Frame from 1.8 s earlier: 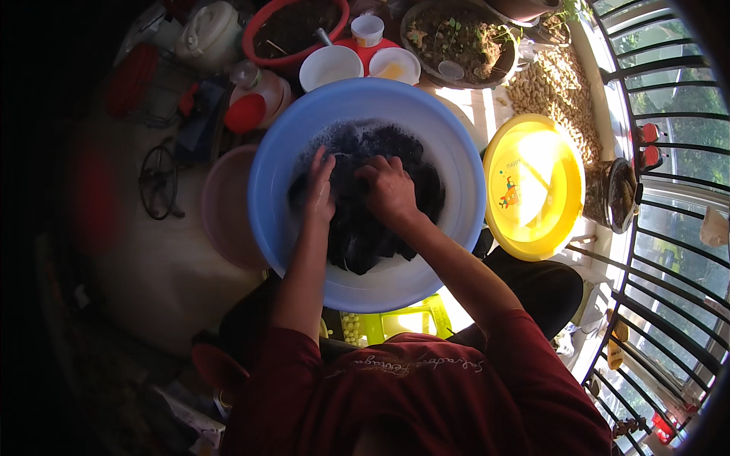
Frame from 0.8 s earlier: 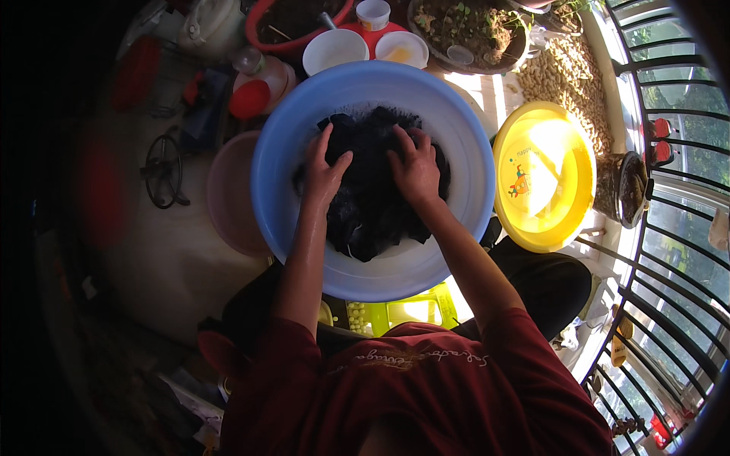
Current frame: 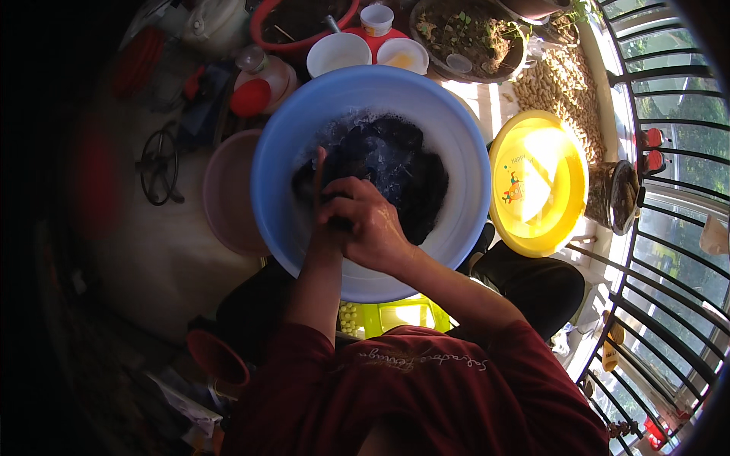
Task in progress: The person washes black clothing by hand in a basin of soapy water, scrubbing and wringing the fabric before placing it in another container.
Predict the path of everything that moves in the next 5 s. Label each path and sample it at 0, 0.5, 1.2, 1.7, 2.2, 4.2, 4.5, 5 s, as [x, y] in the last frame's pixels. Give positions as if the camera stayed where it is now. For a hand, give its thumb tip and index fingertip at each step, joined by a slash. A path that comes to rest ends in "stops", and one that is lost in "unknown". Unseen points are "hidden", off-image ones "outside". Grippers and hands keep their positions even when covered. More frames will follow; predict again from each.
wet black clothing: [371, 177] [371, 175] [369, 192] [365, 179] [367, 182] [370, 193] [366, 180] [368, 177]
left hand: [316, 160]/[342, 147] [316, 178]/[338, 161] [353, 164]/[345, 141] [323, 181]/[344, 165] [338, 160]/[336, 152] [355, 169]/[351, 139] [326, 141]/[343, 135] [330, 175]/[349, 163]
right hand: [340, 226]/[329, 215] [333, 194]/[346, 172] [378, 171]/[371, 149] [323, 256]/[313, 241] [368, 146]/[379, 136] [374, 182]/[363, 162] [356, 210]/[340, 202] [335, 213]/[336, 192]

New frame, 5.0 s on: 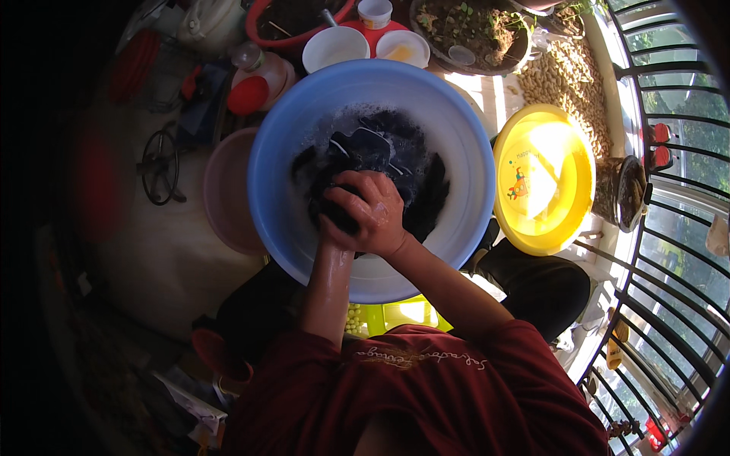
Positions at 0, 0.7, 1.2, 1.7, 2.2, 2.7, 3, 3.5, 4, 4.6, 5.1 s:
wet black clothing: [367, 176] [368, 188] [370, 178] [365, 177] [368, 184] [370, 179] [347, 199] [358, 200] [356, 171] [364, 179] [362, 174]
left hand: [328, 173]/[348, 160] [354, 167]/[349, 134] [329, 151]/[353, 144] [325, 173]/[342, 161] [354, 168]/[344, 132] [368, 189]/[350, 161] [397, 209]/[368, 163] [309, 208]/[336, 158] [327, 125]/[330, 120] [325, 129]/[344, 126] [327, 163]/[348, 145]
right hand: [333, 214]/[332, 193] [377, 187]/[364, 162] [345, 236]/[331, 227] [331, 196]/[336, 178] [379, 180]/[368, 152] [387, 160]/[382, 134] [329, 201]/[319, 156] [412, 164]/[379, 173] [378, 175]/[390, 138] [393, 169]/[373, 155] [354, 152]/[368, 139]

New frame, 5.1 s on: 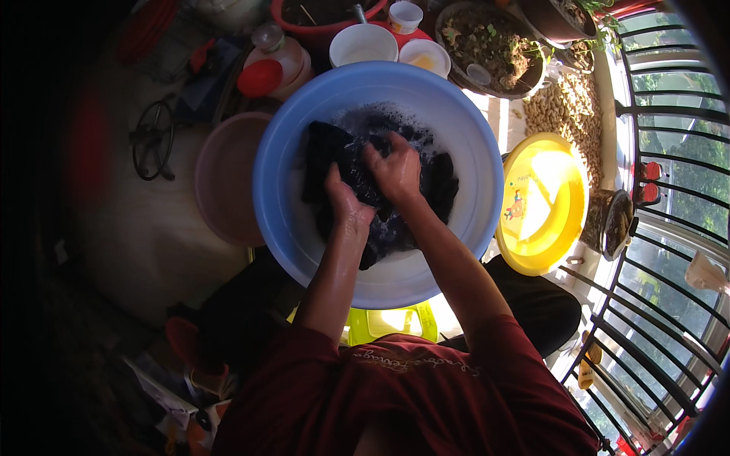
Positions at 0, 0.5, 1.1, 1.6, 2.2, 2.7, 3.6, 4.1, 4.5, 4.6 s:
left hand: [335, 162]/[357, 147] [363, 153]/[347, 147] [344, 159]/[365, 152] [356, 158]/[350, 147] [357, 163]/[374, 159] [359, 152]/[348, 137] [361, 155]/[369, 149] [365, 146]/[353, 137] [350, 169]/[365, 164] [346, 164]/[361, 163]
right hand: [366, 154]/[380, 144] [403, 178]/[394, 156] [356, 181]/[374, 166] [399, 178]/[394, 156] [342, 209]/[351, 194] [391, 176]/[385, 157] [393, 148]/[403, 146] [399, 171]/[390, 156] [341, 213]/[345, 185] [349, 191]/[359, 172]

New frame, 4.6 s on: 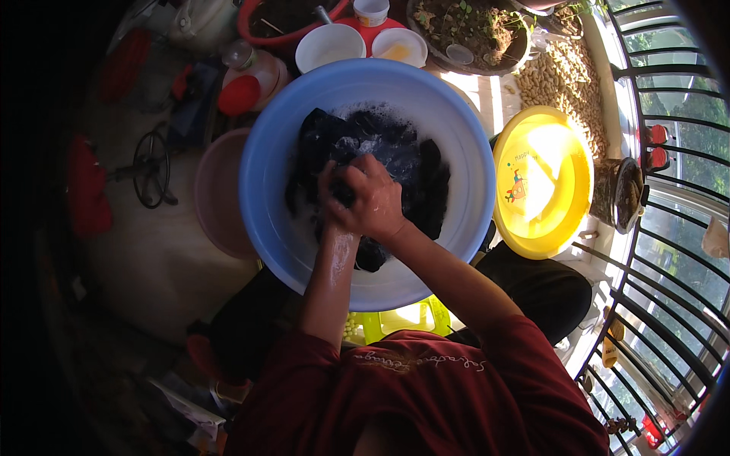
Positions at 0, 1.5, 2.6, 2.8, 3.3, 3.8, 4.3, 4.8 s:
wet black clothing: [364, 176] [366, 178] [366, 182] [364, 187] [368, 180] [367, 182] [362, 190] [362, 181]
left hand: [332, 167]/[347, 164] [333, 153]/[369, 146] [336, 158]/[356, 151] [342, 143]/[347, 151] [339, 135]/[360, 131] [337, 156]/[353, 149] [359, 140]/[352, 147] [341, 171]/[359, 162]
right hand: [334, 196]/[341, 176] [386, 158]/[394, 133] [373, 158]/[384, 148] [386, 175]/[385, 149] [360, 214]/[348, 192] [374, 149]/[387, 140] [384, 165]/[377, 153] [344, 189]/[353, 172]

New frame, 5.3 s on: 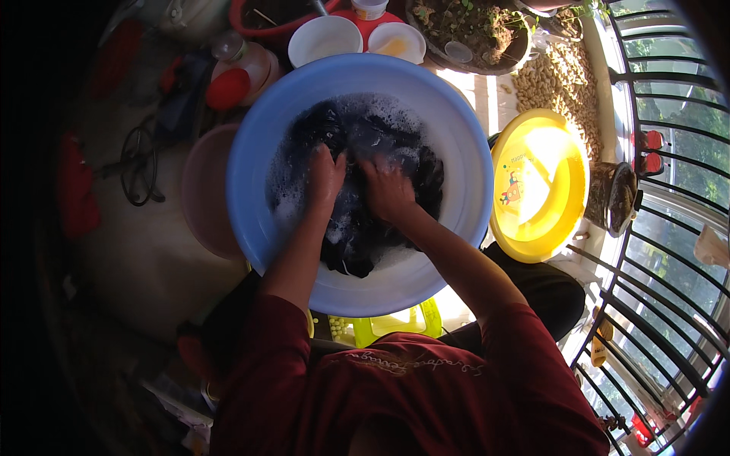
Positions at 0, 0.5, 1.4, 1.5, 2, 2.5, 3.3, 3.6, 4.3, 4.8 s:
left hand: [346, 153]/[328, 143] [323, 163]/[339, 157] [349, 142]/[338, 132] [340, 130]/[350, 128] [335, 177]/[353, 170] [315, 182]/[340, 173] [324, 171]/[341, 165] [324, 155]/[306, 130] [301, 164]/[332, 150] [325, 171]/[338, 162]
right hand: [372, 179]/[363, 161] [317, 259]/[304, 239] [372, 171]/[366, 156] [365, 185]/[356, 172] [359, 175]/[366, 168] [361, 178]/[354, 150] [335, 195]/[347, 176] [376, 165]/[369, 138] [332, 272]/[312, 256] [339, 166]/[354, 153]

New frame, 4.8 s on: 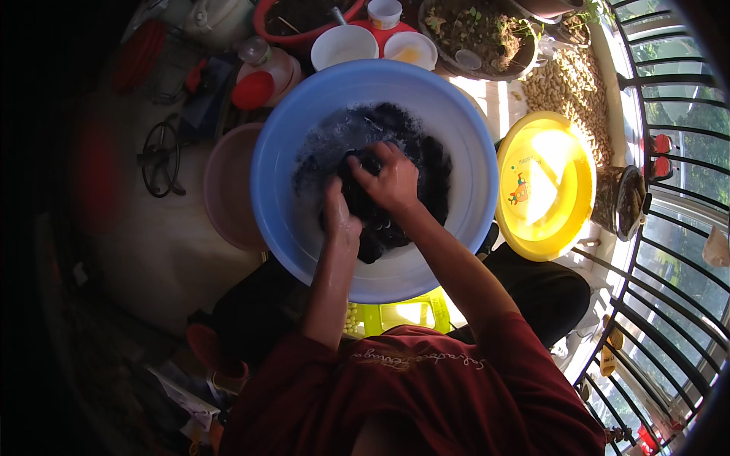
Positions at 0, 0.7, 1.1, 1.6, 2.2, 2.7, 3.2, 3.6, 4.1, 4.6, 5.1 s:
left hand: [340, 169]/[353, 161] [336, 138]/[343, 131] [325, 170]/[352, 162] [348, 157]/[326, 129] [322, 138]/[347, 130] [327, 168]/[350, 156] [354, 165]/[350, 141] [325, 142]/[336, 133] [337, 171]/[359, 161] [343, 167]/[327, 152] [315, 151]/[337, 139]
right hand: [353, 162]/[367, 150] [380, 159]/[374, 138] [328, 234]/[321, 209] [387, 158]/[393, 131] [377, 184]/[363, 175] [344, 192]/[347, 169] [386, 192]/[366, 162] [380, 167]/[367, 146] [335, 203]/[339, 166] [375, 185]/[365, 155] [363, 171]/[352, 153]

